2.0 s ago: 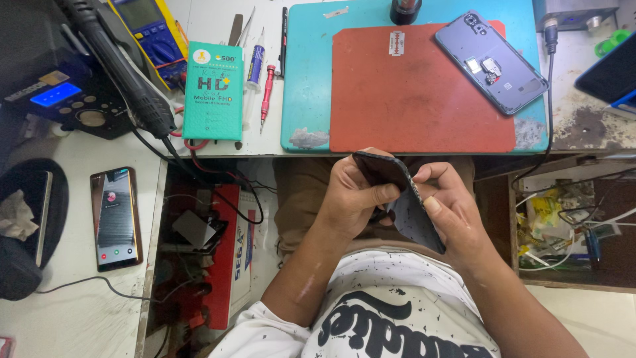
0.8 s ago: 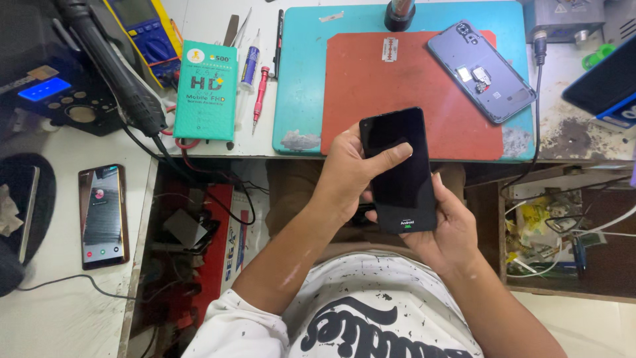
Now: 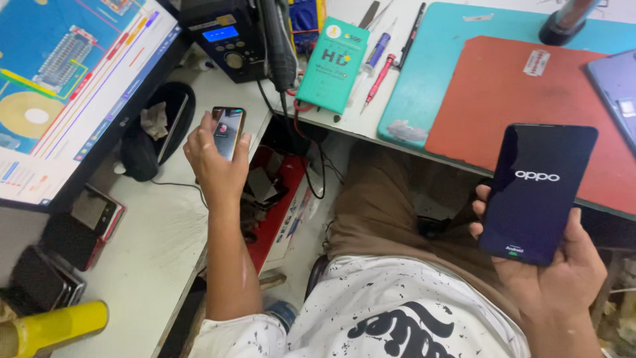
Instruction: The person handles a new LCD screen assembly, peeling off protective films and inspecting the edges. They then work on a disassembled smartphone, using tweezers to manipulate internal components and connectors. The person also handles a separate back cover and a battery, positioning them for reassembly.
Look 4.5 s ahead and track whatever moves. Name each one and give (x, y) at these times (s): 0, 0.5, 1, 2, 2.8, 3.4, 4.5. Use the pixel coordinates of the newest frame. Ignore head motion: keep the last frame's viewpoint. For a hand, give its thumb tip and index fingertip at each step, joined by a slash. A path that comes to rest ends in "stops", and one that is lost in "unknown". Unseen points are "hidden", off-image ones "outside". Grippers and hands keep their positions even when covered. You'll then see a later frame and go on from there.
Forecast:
black OPPO smartphone with open back: (537, 193) (546, 191) (550, 194) (555, 192) (561, 194) (562, 193) (565, 197)
smartphone with video call screen: (226, 136) (205, 123) (206, 73) (213, 67) (221, 71) (223, 68) (225, 63)
left hand: (246, 138)/(210, 117) (234, 125)/(162, 101) (238, 67)/(170, 56) (193, 79)/(201, 69) (198, 80)/(213, 71) (187, 77)/(217, 66) (184, 72)/(212, 58)
right hand: (581, 210)/(521, 178) (587, 209)/(524, 180) (591, 215)/(531, 184) (597, 210)/(535, 179) (601, 213)/(542, 186) (609, 211)/(548, 178) (611, 217)/(551, 181)

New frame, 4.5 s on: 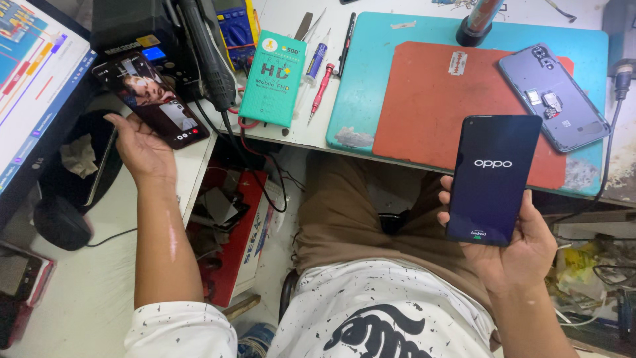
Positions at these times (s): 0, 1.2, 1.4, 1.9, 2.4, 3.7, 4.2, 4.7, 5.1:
black OPPO smartphone with open back: (492, 179) (491, 177) (493, 178) (494, 178) (493, 179) (480, 180) (484, 185) (499, 162) (477, 156)
smartphone with video call screen: (151, 101) (154, 101) (155, 101) (155, 101) (155, 102) (176, 114) stops
left hand: (106, 117)/(137, 97) (106, 120)/(142, 99) (107, 119)/(144, 99) (108, 120)/(142, 98) (104, 120)/(145, 100) (100, 151)/(110, 140) (470, 179)/(472, 144) (490, 146)/(492, 138) (471, 143)/(474, 132)
right hand: (530, 190)/(478, 167) (529, 187)/(477, 166) (532, 188)/(479, 168) (530, 188)/(478, 168) (528, 190)/(476, 168) (523, 191)/(470, 174) (528, 201)/(482, 179) (582, 203)/(524, 173) outside

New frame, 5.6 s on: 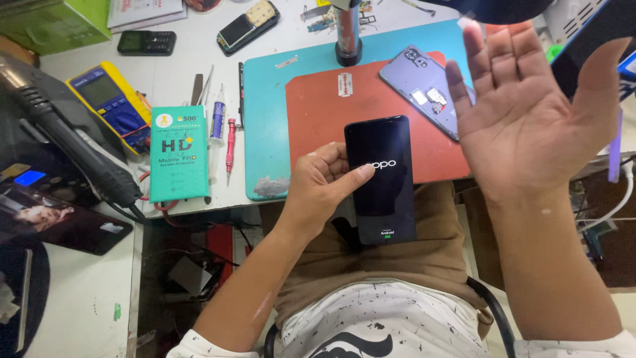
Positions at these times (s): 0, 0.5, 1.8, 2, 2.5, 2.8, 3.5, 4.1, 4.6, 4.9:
black OPPO smartphone with open back: (381, 180) (412, 157) (438, 160) (438, 160) (433, 157) (426, 152) (424, 162) (426, 156) (409, 146) (418, 138)
left hand: (368, 170)/(370, 153) (395, 149)/(398, 128) (407, 136)/(409, 119) (409, 135)/(411, 119) (407, 140)/(407, 131) (410, 143)/(410, 125) (413, 152)/(412, 144) (413, 185)/(409, 172) (363, 153)/(369, 149) (389, 148)/(384, 127)
right hand: outside/(509, 18) (435, 207)/(437, 170) (449, 180)/(468, 163) (449, 181)/(468, 163) (453, 181)/(462, 171) (444, 194)/(448, 177) (441, 197)/(436, 188) (432, 199)/(427, 185) (430, 150)/(443, 122) (449, 133)/(457, 126)

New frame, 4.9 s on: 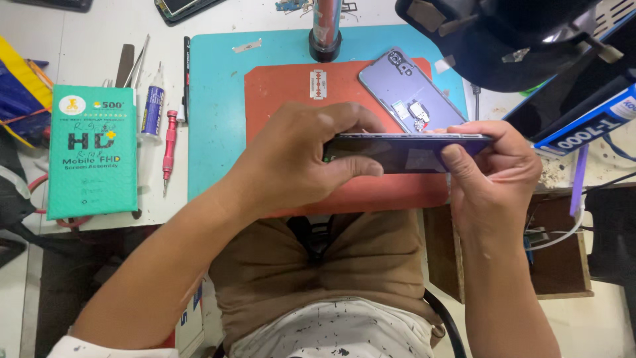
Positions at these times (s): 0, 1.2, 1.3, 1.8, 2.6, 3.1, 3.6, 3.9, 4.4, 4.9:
black OPPO smartphone with open back: (407, 152) (321, 209) (342, 256) (368, 207) (322, 180) (322, 181) (337, 178) (331, 184) (329, 184) (316, 185)
curved metal tweezers: (137, 62) (137, 62) (137, 62) (137, 62) (137, 62) (137, 62) (137, 62) (137, 62) (137, 62) (127, 41)
left hand: (373, 166)/(368, 139) (331, 218)/(320, 187) (344, 256)/(333, 230) (294, 241)/(263, 197) (285, 208)/(263, 173) (314, 215)/(307, 165) (352, 210)/(357, 157) (344, 215)/(348, 163) (335, 219)/(340, 155) (321, 206)/(326, 152)
right hand: (444, 146)/(454, 137) (424, 275)/(459, 209) (391, 297)/(412, 241) (409, 215)/(394, 207) (351, 194)/(345, 179) (521, 202)/(553, 168) (508, 114)/(549, 59) (503, 166)/(517, 134) (397, 204)/(401, 160) (345, 216)/(371, 164)

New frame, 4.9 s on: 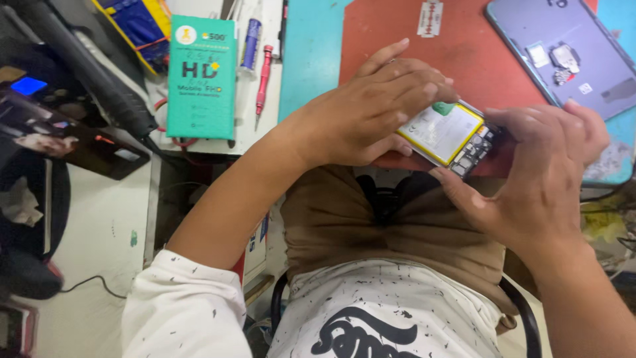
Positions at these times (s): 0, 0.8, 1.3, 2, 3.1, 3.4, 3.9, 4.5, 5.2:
black OPPO smartphone with open back: (429, 124) (432, 103) (432, 103) (432, 103) (432, 103) (432, 103) (432, 103) (439, 140) (446, 142)
green HD screen assembly box: (202, 77) (202, 77) (202, 77) (231, 66) outside outside hidden hidden hidden
curved metal tweezers: outside outside (335, 45) (485, 240) (509, 227) (541, 225) (619, 274) (558, 242) (552, 248)
left hand: (418, 154)/(448, 90) outside (375, 103)/(371, 84) (257, 98)/(206, 51) outside (117, 252)/(98, 247) (414, 189)/(421, 163) (431, 170)/(453, 169) (440, 174)/(459, 171)
right hand: (442, 170)/(497, 112) (439, 242)/(453, 224) (466, 234)/(483, 195) (459, 240)/(463, 227) (474, 215)/(493, 212) (522, 225)/(534, 219) (581, 254)/(601, 233) (500, 197)/(522, 193) (517, 207)/(518, 193)

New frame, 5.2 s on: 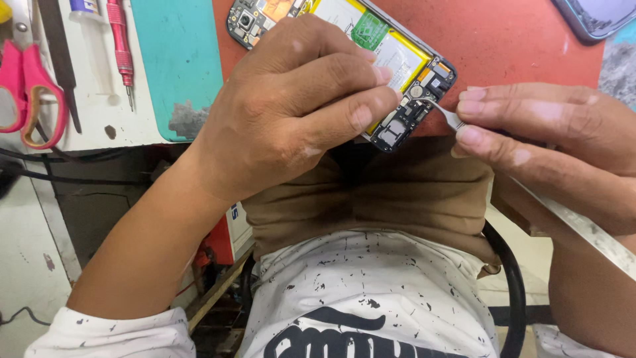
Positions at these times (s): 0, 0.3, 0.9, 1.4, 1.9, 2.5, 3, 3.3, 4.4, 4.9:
black OPPO smartphone with open back: (343, 55) (347, 56) (345, 60) (342, 64) (343, 64) (343, 65) stops
curved metal tweezers: (537, 191) (541, 194) (537, 199) (534, 199) (534, 202) stops
left hand: (357, 111)/(381, 100) (358, 115)/(388, 105) (358, 130)/(385, 114) (357, 127)/(390, 115) (352, 125)/(390, 114) (354, 129)/(388, 117) (350, 129)/(388, 117) (352, 126)/(390, 115) (351, 125)/(388, 119) (349, 125)/(384, 120)
right hand: (485, 137)/(483, 116) (472, 156)/(469, 134) (474, 173)/(478, 143) (468, 179)/(477, 150) (464, 168)/(479, 149) (467, 181)/(480, 156) (474, 187)/(471, 163) (465, 181)/(473, 163) (468, 174)/(477, 163) (466, 177)/(482, 161)

